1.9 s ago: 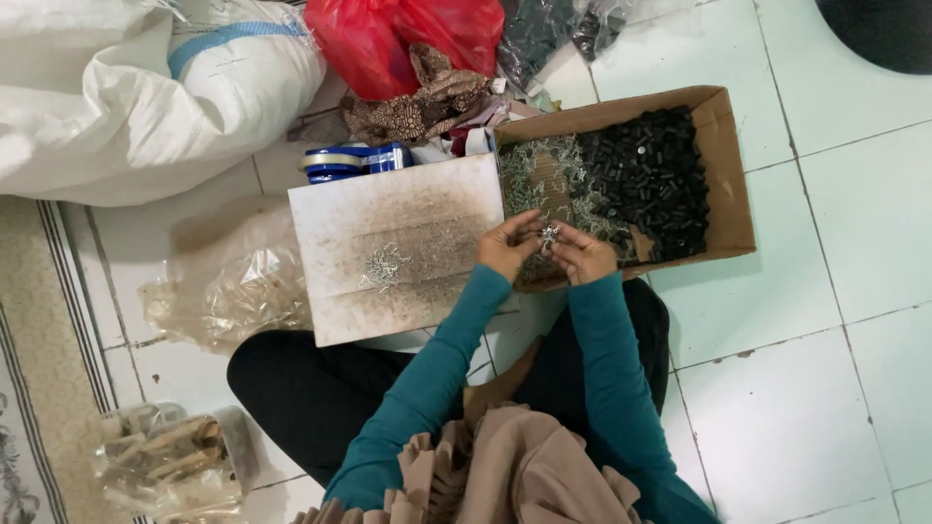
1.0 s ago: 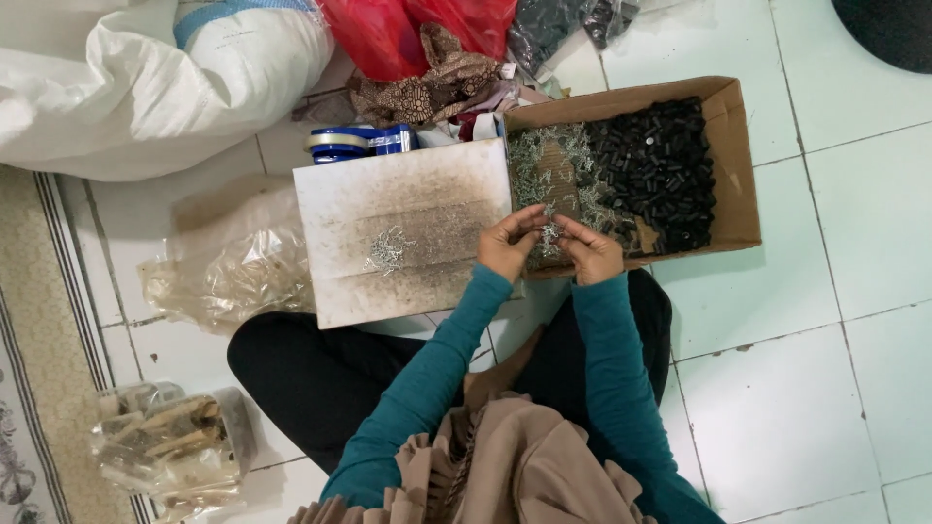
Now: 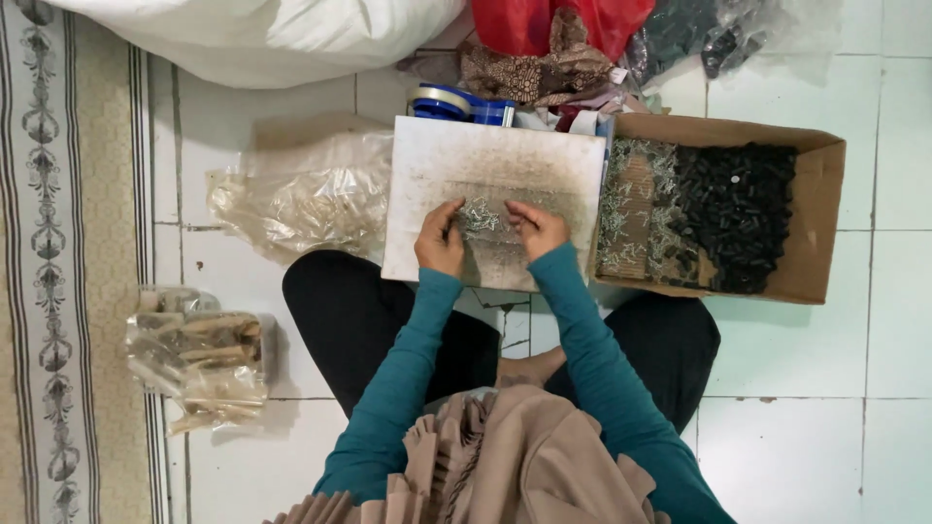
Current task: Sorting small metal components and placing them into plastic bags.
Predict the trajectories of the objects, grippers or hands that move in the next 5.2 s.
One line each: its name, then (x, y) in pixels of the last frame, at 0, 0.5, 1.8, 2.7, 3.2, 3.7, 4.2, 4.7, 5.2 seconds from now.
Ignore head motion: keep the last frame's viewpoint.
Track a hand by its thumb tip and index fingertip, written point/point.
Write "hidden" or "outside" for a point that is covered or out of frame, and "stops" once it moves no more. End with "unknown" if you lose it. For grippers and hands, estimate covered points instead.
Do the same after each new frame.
pile of small silver screws: (482, 218) (493, 221) (509, 224) (508, 220) (521, 222) (519, 223) (515, 222) (514, 222) (505, 212)
left hand: (456, 225)/(460, 200) (489, 247)/(480, 197) (486, 240)/(495, 210) (467, 226)/(458, 201) (494, 241)/(496, 223) (503, 238)/(504, 215) (512, 240)/(507, 205) (511, 243)/(509, 211) (379, 212)/(364, 202)
right hand: (520, 222)/(508, 203) (510, 227)/(498, 211) (524, 221)/(510, 209) (492, 223)/(490, 214) (533, 230)/(507, 214) (553, 229)/(527, 207) (553, 231)/(523, 202) (540, 232)/(522, 210) (398, 198)/(399, 186)

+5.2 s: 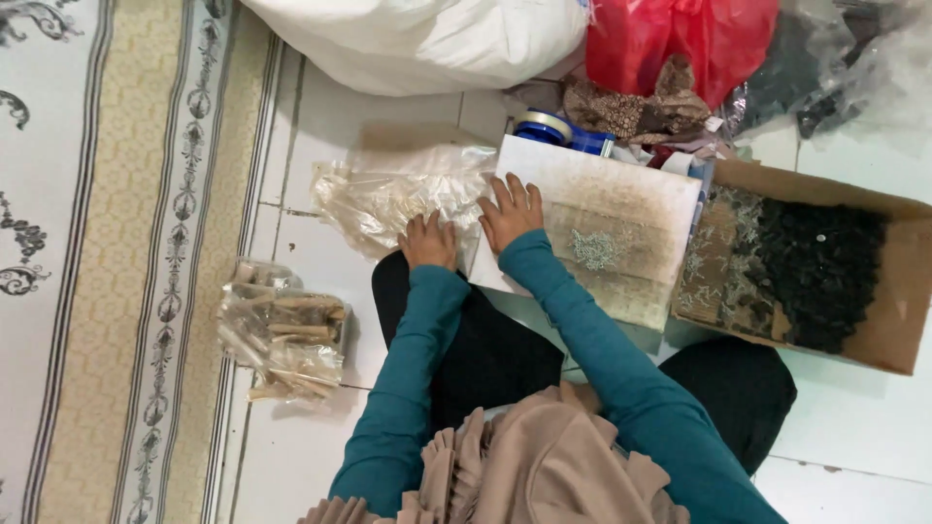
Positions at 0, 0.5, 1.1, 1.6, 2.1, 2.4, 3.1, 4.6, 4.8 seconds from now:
small clear plastic bag: hidden hidden (502, 225) (553, 276) (554, 261) (533, 238) (539, 254) (552, 224) (544, 233)
left hand: (454, 223)/(441, 211) (455, 216)/(448, 205) (463, 224)/(434, 192) (573, 301)/(554, 271) (571, 286)/(564, 284) (548, 274)/(544, 274) (541, 276)/(548, 260) (528, 234)/(535, 221) (543, 235)/(545, 229)
right hand: (479, 213)/(482, 201) (464, 193)/(482, 180) (512, 217)/(520, 188) (565, 257)/(577, 238) (571, 260)/(586, 239) (570, 268)/(585, 247) (590, 268)/(591, 261) (632, 243)/(632, 233) (593, 246)/(610, 224)

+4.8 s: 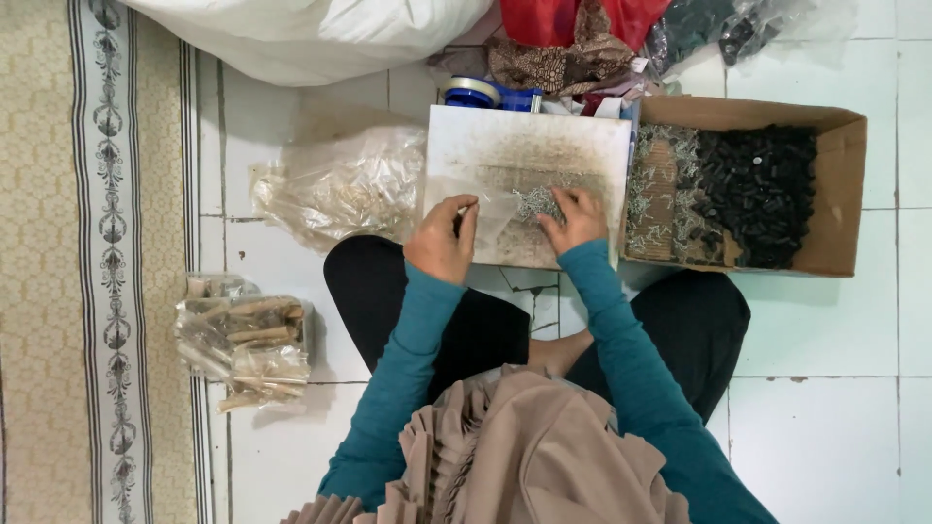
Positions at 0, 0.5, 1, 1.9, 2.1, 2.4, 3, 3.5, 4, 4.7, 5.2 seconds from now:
small clear plastic bag: (473, 207) (475, 183) (494, 207) (487, 198) (489, 190) (491, 194) (516, 198) (489, 206) (500, 207) (502, 215) (512, 213)
left hand: (472, 209)/(474, 202) (473, 213)/(477, 206) (490, 211)/(494, 203) (469, 206)/(480, 190) (475, 204)/(484, 191) (484, 200)/(490, 189) (483, 197)/(497, 184) (446, 196)/(461, 180) (465, 195)/(480, 183) (484, 202)/(498, 192) (491, 204)/(500, 193)
right hand: (539, 213)/(552, 188) (538, 207)/(542, 204) (550, 204)/(547, 198) (527, 207)/(529, 200) (525, 203)/(531, 201) (566, 188)/(568, 182) (529, 236)/(526, 215) (554, 227)/(568, 196) (539, 211)/(542, 198) (566, 203)/(571, 193) (548, 211)/(558, 194)

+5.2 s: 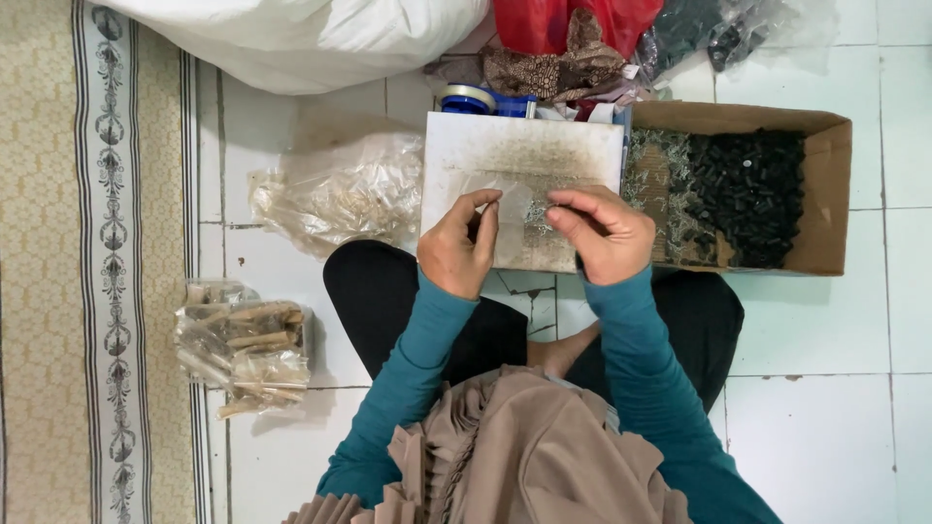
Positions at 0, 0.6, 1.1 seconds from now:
small clear plastic bag: (510, 215) (535, 202) (575, 224)
left hand: (489, 207)/(499, 196) (532, 198)/(543, 182) (506, 230)/(503, 209)
right hand: (544, 213)/(553, 197) (540, 241)/(546, 219) (644, 238)/(650, 235)

